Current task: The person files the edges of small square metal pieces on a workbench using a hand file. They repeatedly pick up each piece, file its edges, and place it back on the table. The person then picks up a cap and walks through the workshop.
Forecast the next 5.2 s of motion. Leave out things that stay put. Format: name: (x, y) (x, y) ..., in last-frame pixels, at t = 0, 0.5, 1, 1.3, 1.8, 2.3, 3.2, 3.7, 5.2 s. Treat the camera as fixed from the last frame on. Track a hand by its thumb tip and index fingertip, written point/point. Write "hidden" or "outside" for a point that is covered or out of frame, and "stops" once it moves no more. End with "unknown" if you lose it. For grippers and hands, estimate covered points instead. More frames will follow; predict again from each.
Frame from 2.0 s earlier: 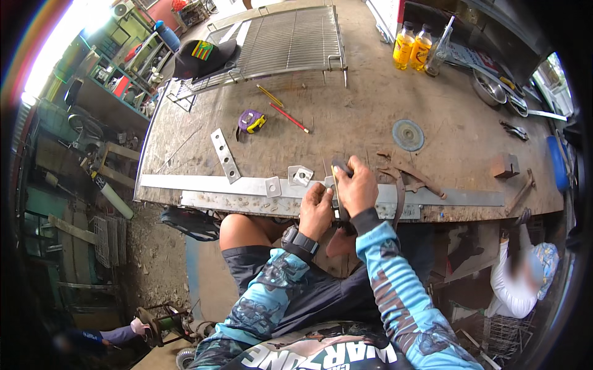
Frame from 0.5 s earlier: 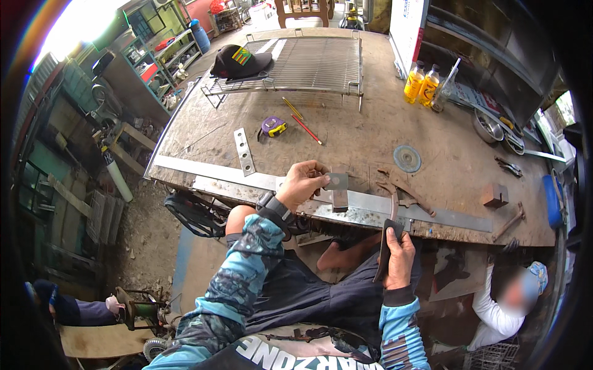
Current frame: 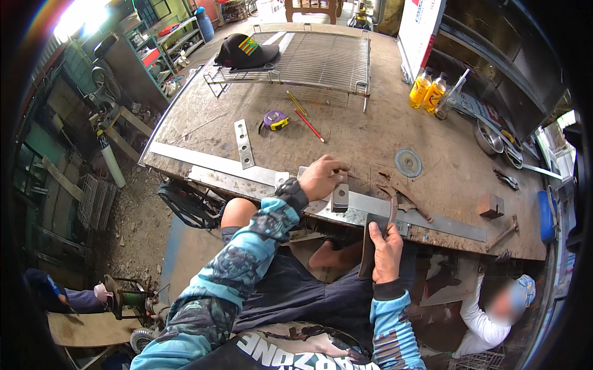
flat dark abrasive file: (372, 244) (354, 214) (355, 208) (354, 199) (352, 201) (352, 205) (352, 196) (351, 208) (351, 205)
left hand: (341, 179)/(346, 171) (338, 206)/(337, 183) (340, 209)/(338, 186) (340, 209)/(336, 185) (340, 208)/(338, 187) (339, 209)/(337, 191) stops
right hand: (373, 224)/(373, 221) (353, 200)/(361, 185) (349, 226)/(352, 192) (352, 213)/(353, 187) (347, 218)/(348, 191) (344, 220)/(348, 196) (345, 211)/(346, 187) (345, 223)/(348, 198) (344, 219)/(347, 194)

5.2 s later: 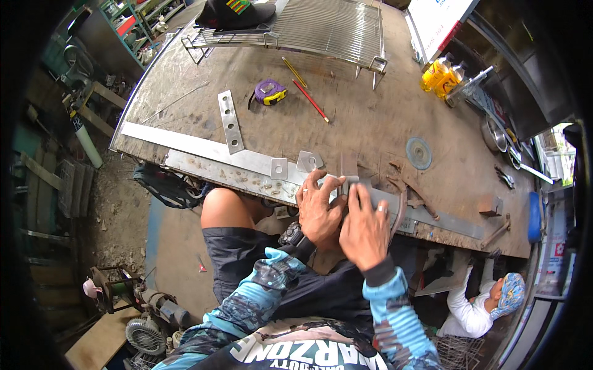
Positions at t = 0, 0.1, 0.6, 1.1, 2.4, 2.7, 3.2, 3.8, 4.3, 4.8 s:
flat dark abrasive file: (360, 201) (361, 206) (360, 192) (360, 204) (359, 207) (360, 208) (359, 186) (359, 193) stops
right hand: (352, 216)/(356, 187) (354, 225)/(357, 196) (351, 212)/(354, 181) (353, 223)/(356, 194) (346, 230)/(355, 199) (348, 232)/(355, 200) (348, 206)/(354, 174) (347, 216)/(354, 186) stops

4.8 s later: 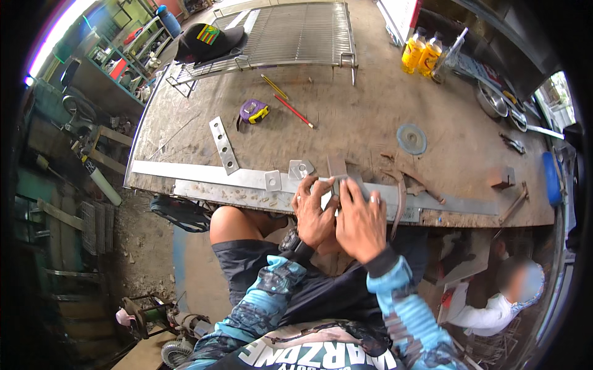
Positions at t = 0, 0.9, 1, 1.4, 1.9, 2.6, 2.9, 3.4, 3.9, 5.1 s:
flat dark abrasive file: (351, 192) (352, 191) (353, 185) (352, 193) (353, 187) (353, 188) (356, 198) (352, 184) (355, 204) (415, 226)
small square metal piece with hole: (337, 184) (337, 182) (337, 183) (338, 184) (339, 184) (341, 184) (341, 184) (341, 184) (340, 184) (295, 185)
left hand: (335, 201)/(331, 181) (336, 200)/(331, 180) (337, 199)/(331, 180) (338, 203)/(332, 181) (339, 202)/(333, 181) (337, 201)/(331, 180) (337, 200)/(331, 181) (335, 201)/(331, 181) (334, 201)/(329, 181) (294, 186)/(293, 183)
right hand: (345, 213)/(346, 183) (345, 213)/(345, 183) (343, 207)/(344, 178) (346, 216)/(346, 186) (347, 211)/(346, 180) (344, 211)/(346, 180) (348, 222)/(349, 192) (343, 209)/(345, 179) (345, 230)/(348, 200) (414, 237)/(411, 212)

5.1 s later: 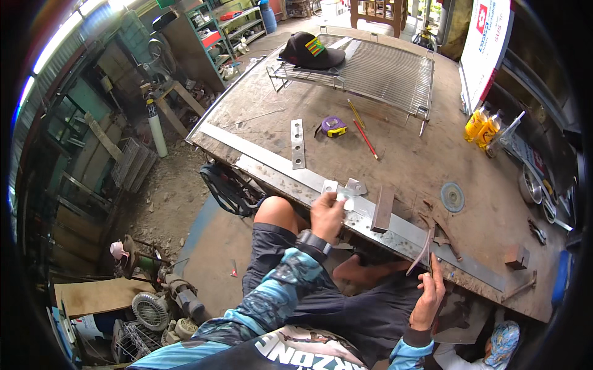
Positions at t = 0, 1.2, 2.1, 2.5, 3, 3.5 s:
flat dark abrasive file: (432, 266) (398, 238) (402, 194) stops
small square metal piece with hole: (345, 199) (312, 190) hidden hidden hidden hidden
left hand: (345, 199)/(344, 197) (319, 191)/(312, 177) (300, 240)/(303, 240) (294, 240)/(297, 240) (292, 239)/(294, 239) (288, 240)/(290, 240)
right hand: (428, 275)/(432, 254) (404, 248)/(404, 228) (402, 199)/(407, 184) stops

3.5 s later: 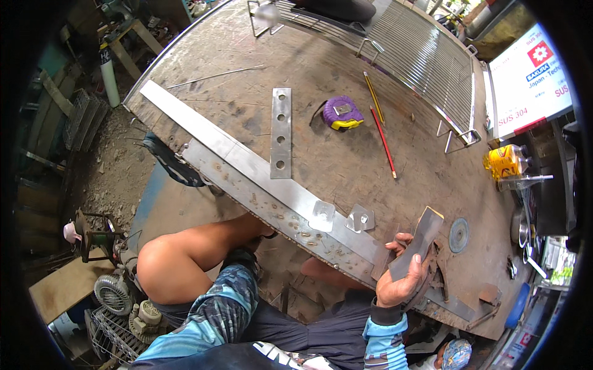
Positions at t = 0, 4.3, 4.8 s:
left hand: (250, 228)/(252, 227) (446, 282)/(463, 268) (445, 281)/(462, 267)

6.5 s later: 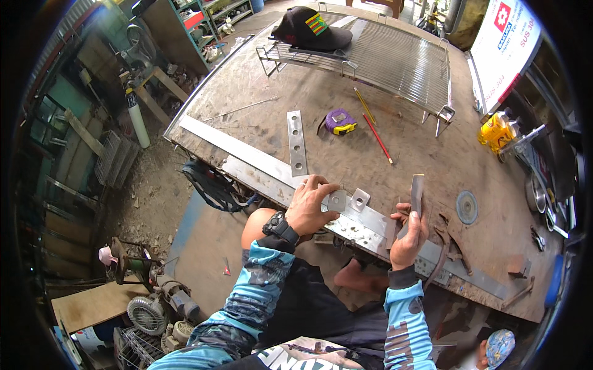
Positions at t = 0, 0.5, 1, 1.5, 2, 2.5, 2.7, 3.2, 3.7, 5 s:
flat dark abrasive file: (414, 203) (416, 206) (417, 205) (416, 201) (413, 193) (415, 191) (442, 216) (427, 244) (424, 247) (408, 243)
small square metal piece with hole: (335, 200) (336, 200) (337, 201) (329, 178) (341, 170) stops
small square metal piece with hole: (359, 200) (359, 200) (359, 200) (359, 200) (359, 200) (370, 192) (391, 211) (413, 232) (402, 234) (398, 229)
left hand: (335, 217)/(338, 187) (334, 218)/(339, 191) (336, 217)/(340, 192) (333, 191)/(326, 166) (355, 197)/(346, 180) (371, 195)/(364, 178) (390, 207)/(388, 187) (396, 229)/(405, 207) (394, 234)/(388, 207) (391, 227)/(383, 224)
right hand: (416, 213)/(415, 191) (419, 214)/(416, 193) (419, 214)/(418, 191) (418, 210)/(413, 191) (413, 206)/(413, 186) (415, 203)/(413, 184) (449, 221)/(442, 202) (420, 248)/(428, 226) (418, 257)/(426, 235) (396, 258)/(405, 235)

